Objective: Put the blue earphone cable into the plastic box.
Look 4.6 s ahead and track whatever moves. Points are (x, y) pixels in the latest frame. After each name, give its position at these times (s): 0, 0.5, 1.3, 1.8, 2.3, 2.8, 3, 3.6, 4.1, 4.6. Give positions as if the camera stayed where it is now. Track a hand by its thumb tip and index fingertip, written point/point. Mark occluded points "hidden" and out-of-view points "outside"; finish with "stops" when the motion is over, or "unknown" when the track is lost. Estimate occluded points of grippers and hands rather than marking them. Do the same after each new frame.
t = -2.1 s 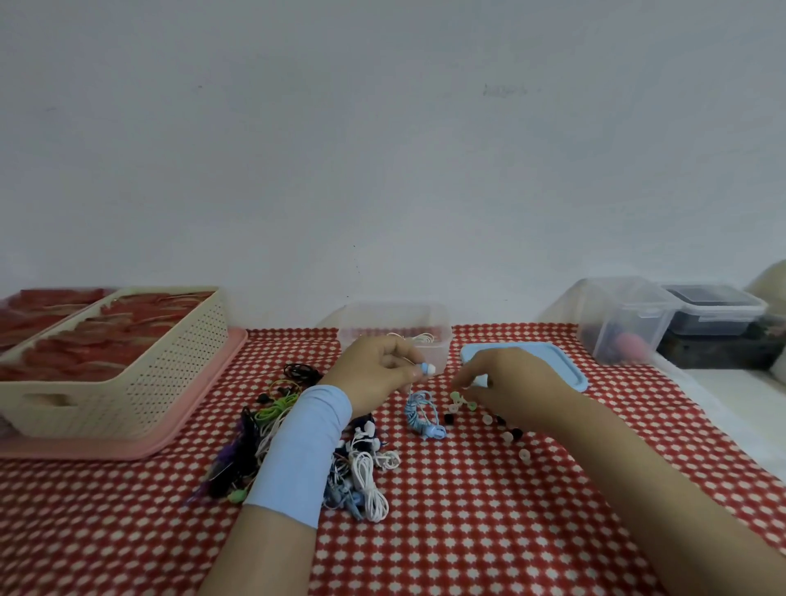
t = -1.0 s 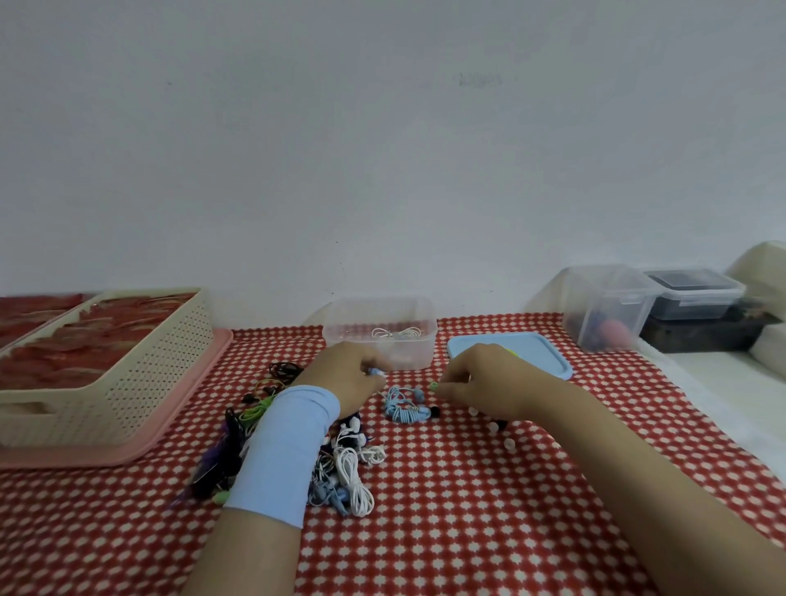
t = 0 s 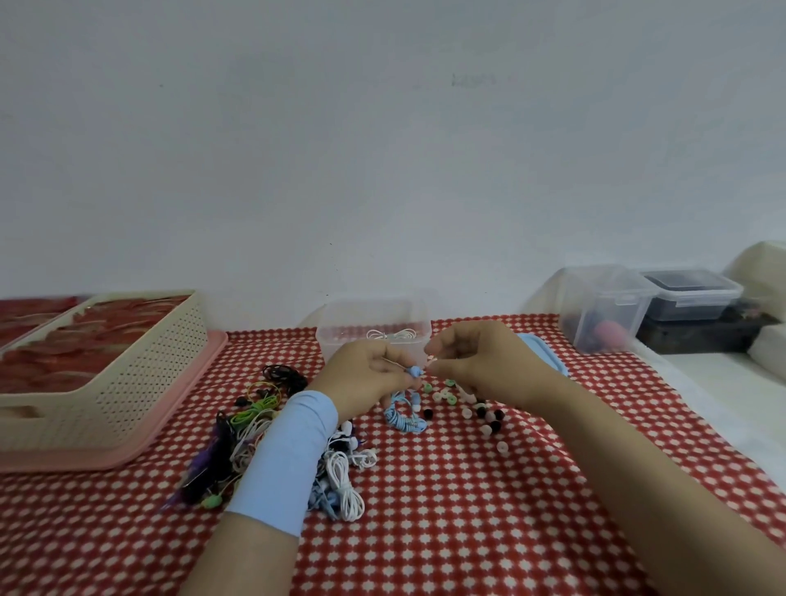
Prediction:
light blue earphones: (403, 415) (404, 416) (409, 420) (405, 418) (405, 416) (403, 425) (398, 406) (402, 377) (368, 325) hidden
white ear tip: (430, 360) (419, 365) (426, 365) (424, 362) (423, 359) (420, 359) (418, 359) (392, 332) hidden hidden
left hand: (414, 379)/(416, 371) (410, 370)/(418, 364) (417, 370)/(430, 362) (414, 365)/(414, 362) (411, 361)/(420, 359) (414, 373)/(420, 369) (411, 365)/(413, 358) (386, 340)/(394, 329) (346, 306)/(357, 307) (313, 336)/(322, 329)
right hand: (431, 364)/(429, 356) (424, 360)/(414, 363) (426, 362)/(419, 361) (423, 362)/(420, 361) (430, 350)/(418, 339) (424, 369)/(416, 365) (427, 344)/(414, 350) (396, 400)/(404, 382) (369, 323)/(377, 312) (331, 361)/(334, 368)

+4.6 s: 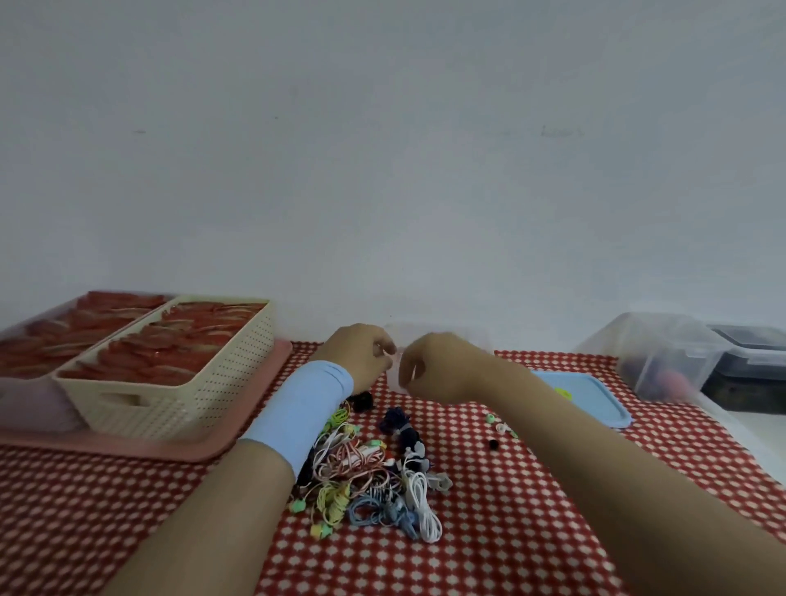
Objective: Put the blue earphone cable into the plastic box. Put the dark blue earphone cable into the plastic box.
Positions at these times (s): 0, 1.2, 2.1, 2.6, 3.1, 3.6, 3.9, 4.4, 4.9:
dark blue earphones: (398, 426) (489, 358) (450, 450) (513, 468) (456, 451) (474, 445) (477, 446) stops
black ear tip: (494, 445) (494, 445) (494, 445) (507, 415) (520, 384) (503, 384) stops
left hand: (390, 357)/(396, 351) (497, 385)/(481, 361) (453, 407)/(447, 403) (520, 480)/(516, 463) (488, 396)/(509, 397) (488, 384)/(493, 381) stops
right hand: (406, 382)/(407, 389) (498, 361)/(478, 365) (506, 414)/(495, 414) (507, 409)/(498, 409) (525, 384)/(514, 383) (510, 386)/(495, 383) stops

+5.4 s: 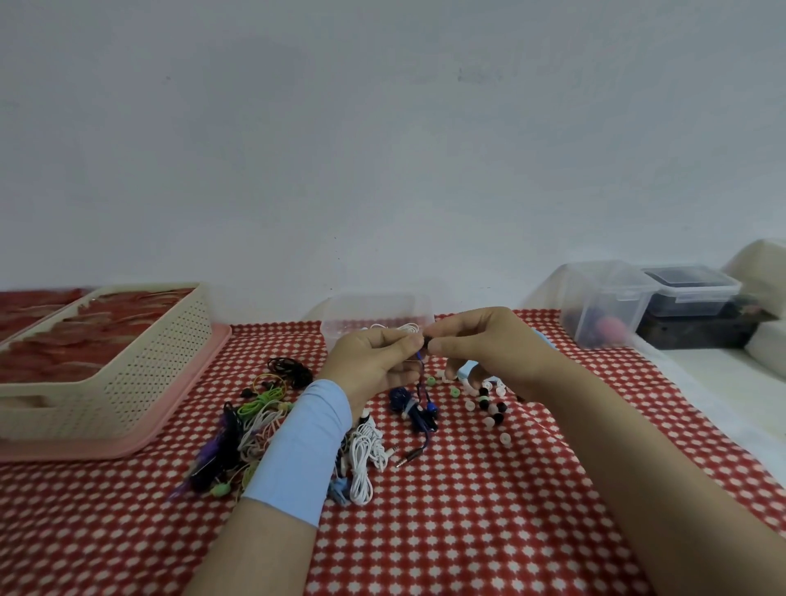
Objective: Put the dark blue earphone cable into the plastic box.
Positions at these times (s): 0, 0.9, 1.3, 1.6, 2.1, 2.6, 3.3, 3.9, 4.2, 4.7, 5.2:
dark blue earphones: (413, 409) (422, 409) (423, 408) (421, 405) (436, 410) (410, 438) (410, 410) stops
black ear tip: (426, 344) (424, 360) (420, 362) (402, 377) hidden hidden hidden hidden hidden hidden hidden
black ear tip: hidden hidden hidden hidden hidden hidden (430, 342) (432, 359) (432, 346) stops
left hand: (420, 339)/(421, 342) (415, 365)/(435, 348) (417, 376)/(428, 357) (403, 390)/(416, 363) (439, 410)/(436, 395) (438, 402)/(447, 403) (421, 351)/(426, 340) (425, 363)/(428, 354) (424, 356)/(428, 345) (425, 357)/(434, 347) (426, 351)/(434, 342)
right hand: (433, 344)/(422, 340) (480, 391)/(471, 389) (475, 406)/(464, 397) (467, 379)/(455, 387) (453, 386)/(437, 386) (459, 381)/(445, 380) (435, 344)/(423, 341) (439, 363)/(423, 362) (437, 347)/(427, 353) (439, 351)/(426, 352) (444, 344)/(424, 337)

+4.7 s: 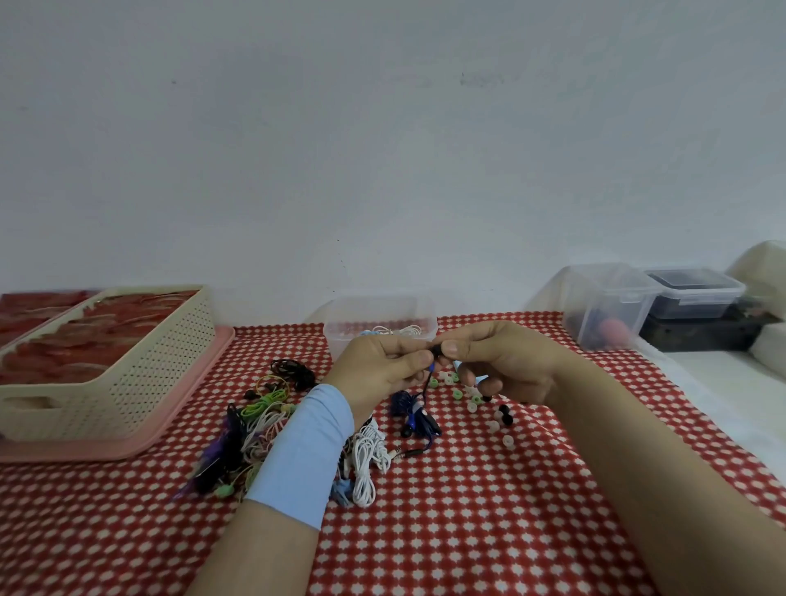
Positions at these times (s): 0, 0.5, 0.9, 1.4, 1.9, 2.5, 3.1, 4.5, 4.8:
right hand: (442, 353)/(429, 354) (447, 346)/(426, 339) (450, 341)/(435, 343) (444, 353)/(427, 351) (442, 357)/(425, 357) (435, 351)/(428, 353) (502, 396)/(489, 392) (438, 346)/(423, 348) (441, 346)/(426, 350)

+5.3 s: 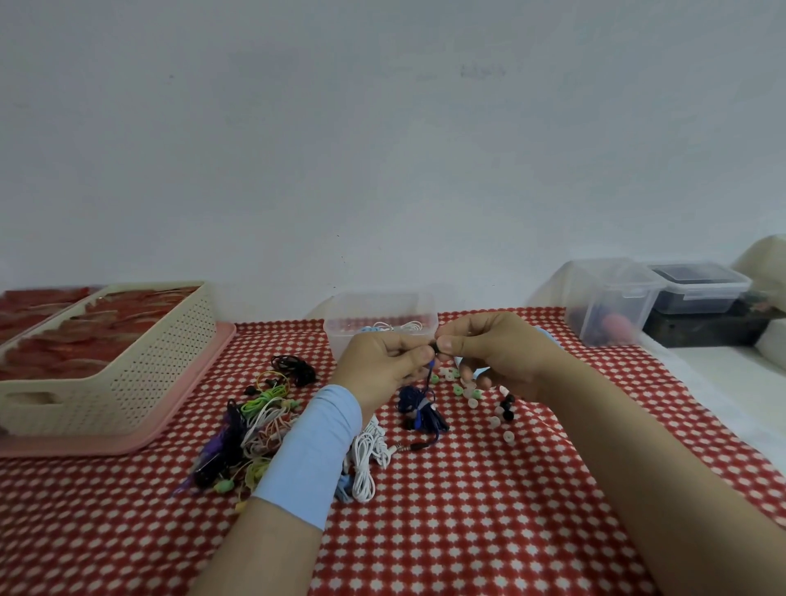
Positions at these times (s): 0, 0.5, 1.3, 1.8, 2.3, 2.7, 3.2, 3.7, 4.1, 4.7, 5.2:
dark blue earphones: (421, 410) (422, 410) (420, 407) (420, 407) (423, 407) (421, 408) (421, 406) (408, 350) (381, 283) (355, 324) (360, 321)
black ear tip: (435, 347) (434, 346) (431, 339) (433, 334) (425, 338) (431, 347) (417, 352) (397, 327) (353, 277) hidden hidden
left hand: (430, 354)/(439, 343) (425, 351)/(426, 346) (423, 346)/(425, 343) (422, 344)/(426, 341) (419, 346)/(421, 336) (425, 356)/(428, 340) (409, 355)/(415, 341) (392, 331)/(397, 326) (356, 280)/(354, 280) (334, 310)/(338, 301) (271, 373)/(289, 357)
right hand: (440, 346)/(434, 350) (440, 351)/(435, 350) (435, 340)/(432, 339) (434, 338)/(431, 315) (433, 338)/(427, 339) (437, 349)/(425, 348) (420, 355)/(423, 362) (422, 371)/(430, 374) (396, 293)/(392, 285) (371, 306)/(360, 309) (315, 368)/(305, 367)

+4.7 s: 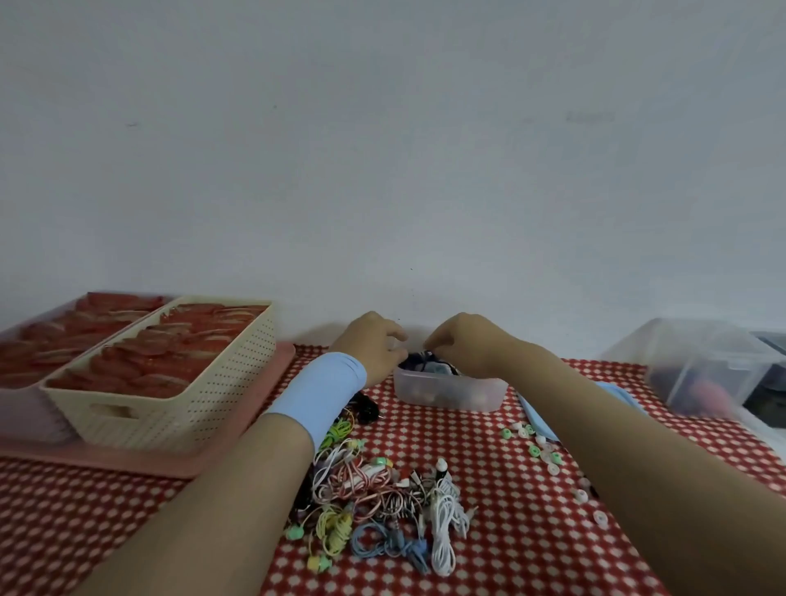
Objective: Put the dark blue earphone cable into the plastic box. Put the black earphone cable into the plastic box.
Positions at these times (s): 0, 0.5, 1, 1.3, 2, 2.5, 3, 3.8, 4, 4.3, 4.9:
black earphones: (362, 408) (352, 410) (367, 371) (460, 350) (533, 457) (537, 507) (552, 475) (538, 457) stops
black ear tip: hidden hidden hidden hidden hidden (595, 475) (573, 450) (535, 408) (537, 404) stops
left hand: (405, 348)/(408, 337) (339, 409)/(355, 392) (353, 370)/(366, 346) (455, 352)/(450, 336) (493, 445)/(475, 456) (530, 500)/(547, 487) (547, 432)/(542, 431) (520, 411)/(520, 403) (526, 413)/(524, 401) (528, 409)/(531, 400) (529, 409)/(541, 403)
right hand: (441, 346)/(426, 346) (381, 407)/(369, 403) (388, 378)/(375, 363) (470, 360)/(458, 341) (539, 483)/(525, 461) (605, 474)/(574, 460) (574, 431)/(557, 426) (542, 413)/(527, 407) (542, 410)/(526, 401) (548, 414)/(529, 410) (548, 415)/(528, 413)

